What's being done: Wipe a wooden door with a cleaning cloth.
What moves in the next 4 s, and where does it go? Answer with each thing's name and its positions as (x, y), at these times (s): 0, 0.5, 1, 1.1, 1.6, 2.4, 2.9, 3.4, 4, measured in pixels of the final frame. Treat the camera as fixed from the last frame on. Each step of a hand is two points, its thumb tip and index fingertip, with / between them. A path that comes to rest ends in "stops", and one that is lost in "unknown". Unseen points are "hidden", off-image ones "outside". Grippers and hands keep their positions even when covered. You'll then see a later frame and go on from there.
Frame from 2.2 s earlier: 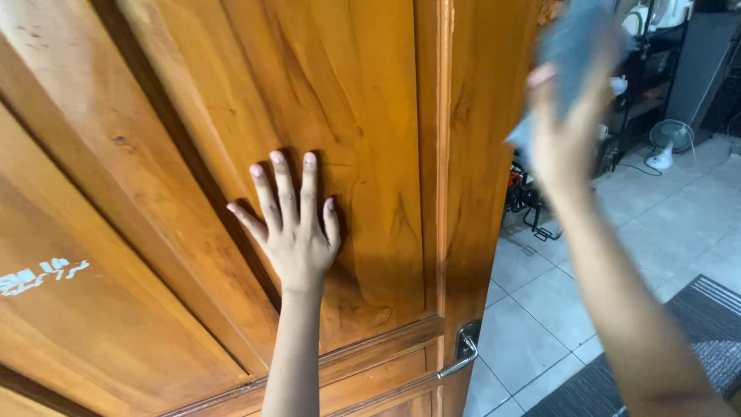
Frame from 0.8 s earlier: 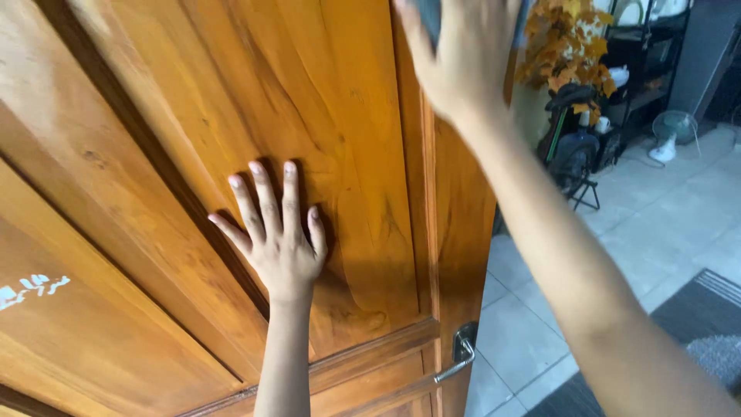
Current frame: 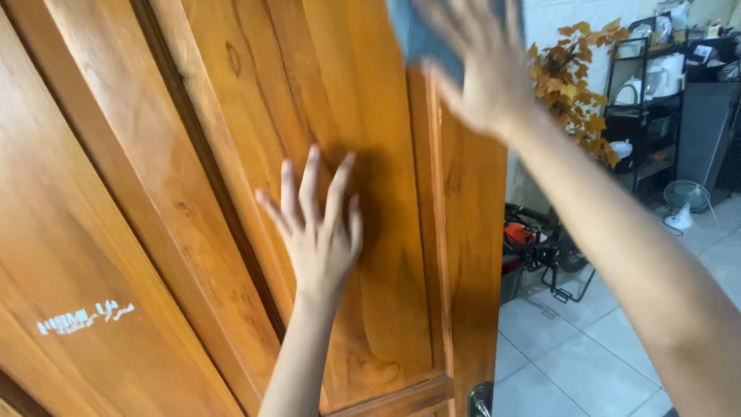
blue-grey cleaning cloth: (446, 29) (477, 66) (503, 97) (508, 126) (482, 246) (474, 226) (446, 355) (338, 392) outside
left hand: (351, 195)/(344, 158) (354, 166)/(347, 129) (349, 163)/(342, 126) (349, 163)/(342, 127) (353, 162)/(348, 126) (348, 312)/(353, 280) outside/(315, 405) outside outside

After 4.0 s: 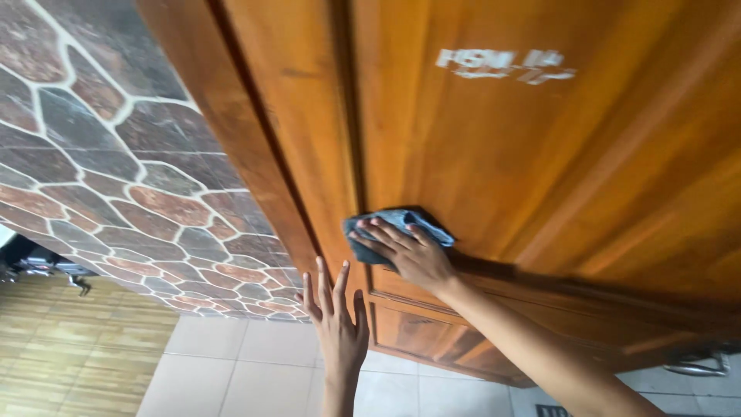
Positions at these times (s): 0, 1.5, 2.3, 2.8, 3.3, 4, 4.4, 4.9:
blue-grey cleaning cloth: (394, 234) (632, 345) (680, 346) outside outside outside (740, 318) (682, 336)
left hand: (360, 295)/(345, 265) (417, 284)/(438, 261) (521, 285)/(548, 270) (663, 279)/(704, 260) (691, 265)/(716, 242) (695, 256)/(723, 235) (695, 256)/(739, 238) (598, 334)/(625, 311)
right hand: (378, 245)/(354, 228) (630, 340)/(649, 343) (695, 354)/(697, 356) outside outside outside (707, 320)/outside (675, 353)/(698, 339)

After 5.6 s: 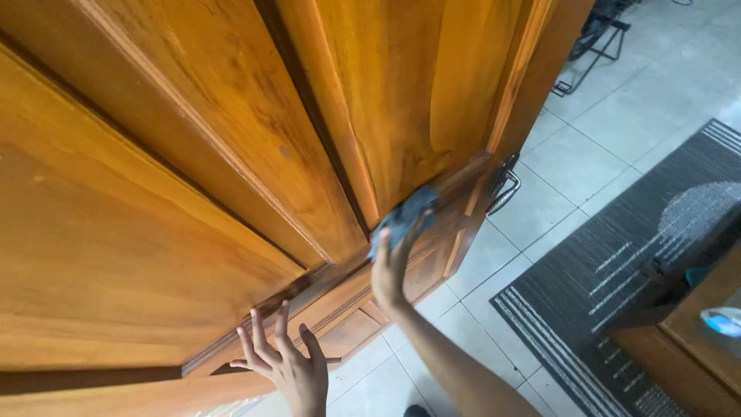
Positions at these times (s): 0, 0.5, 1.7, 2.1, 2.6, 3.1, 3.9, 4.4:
blue-grey cleaning cloth: (403, 220) (464, 193) (379, 257) (523, 207) (423, 222) (392, 314) (156, 416) (333, 290)
left hand: (303, 327)/(283, 305) (302, 314)/(286, 290) (297, 318)/(285, 293) (292, 324)/(284, 294) (304, 317)/(286, 307) (381, 331)/(371, 313) (210, 368)/(178, 389) (375, 284)/(357, 279)
right hand: (393, 230)/(432, 213) (466, 193)/(480, 184) (382, 277)/(397, 246) (524, 207)/(535, 194) (411, 254)/(420, 220) (403, 301)/(381, 285) (295, 176)/(239, 173) (301, 175)/(239, 166)

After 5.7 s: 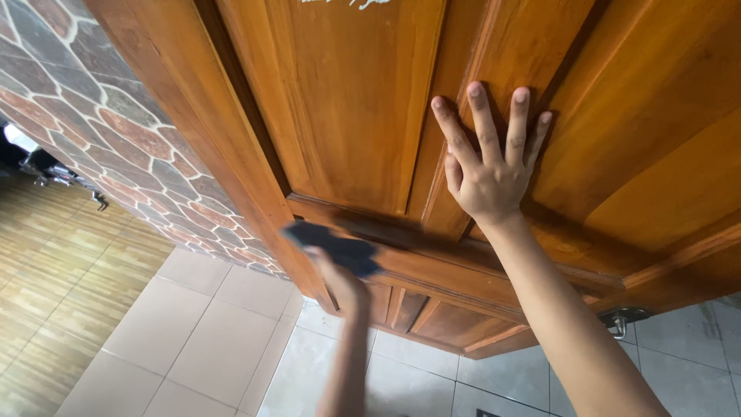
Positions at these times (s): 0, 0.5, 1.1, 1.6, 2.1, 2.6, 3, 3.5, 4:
blue-grey cleaning cloth: (333, 248) (330, 215) (350, 248) (329, 207) (412, 255) (340, 266) (297, 267) (269, 223) (240, 199)
left hand: (318, 246)/(319, 232) (365, 213)/(337, 203) (314, 251)/(326, 230) (366, 206)/(329, 202) (394, 252)/(409, 236) (309, 270)/(337, 247) (293, 270)/(309, 254) (250, 229)/(271, 213) (227, 206)/(241, 191)
right hand: (460, 137)/(437, 104) (459, 135)/(439, 103) (463, 135)/(440, 103) (461, 138)/(440, 105) (459, 136)/(441, 101) (376, 263)/(358, 225) (299, 264)/(289, 239) (267, 244)/(255, 199) (245, 197)/(235, 176)

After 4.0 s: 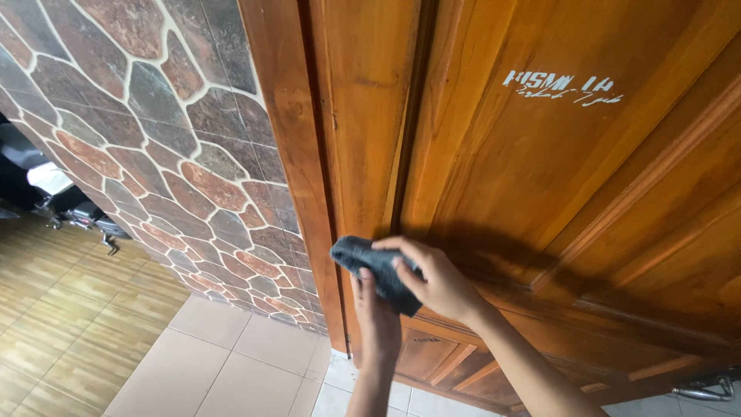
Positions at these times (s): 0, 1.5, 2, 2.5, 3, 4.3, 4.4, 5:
blue-grey cleaning cloth: (377, 270) (348, 146) (360, 248) (356, 136) (363, 263) (431, 285) (461, 293) (539, 321)
left hand: (363, 277)/(363, 258) (401, 160)/(364, 128) (386, 264)/(387, 243) (403, 152)/(397, 123) (384, 278)/(384, 258) (436, 276)/(401, 273) (468, 285)/(428, 281) (547, 316)/(505, 302)
right hand: (393, 269)/(378, 248) (497, 153)/(492, 110) (497, 157)/(488, 117) (494, 156)/(486, 114) (491, 158)/(482, 117) (601, 355)/(584, 339) (614, 361)/(596, 344) (677, 370)/(658, 351)

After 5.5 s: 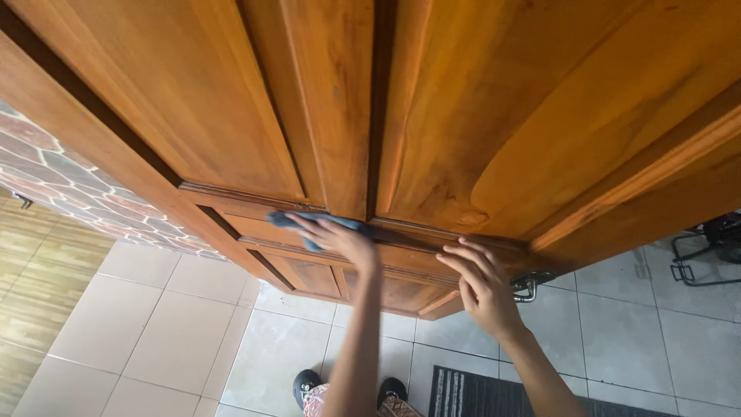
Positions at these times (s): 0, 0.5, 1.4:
blue-grey cleaning cloth: (316, 227) (455, 250) (398, 230)
left hand: (319, 220)/(288, 215) (438, 266)/(416, 238) (333, 266)/(351, 249)
right hand: (460, 271)/(443, 256) (452, 281)/(466, 250) (393, 244)/(360, 237)

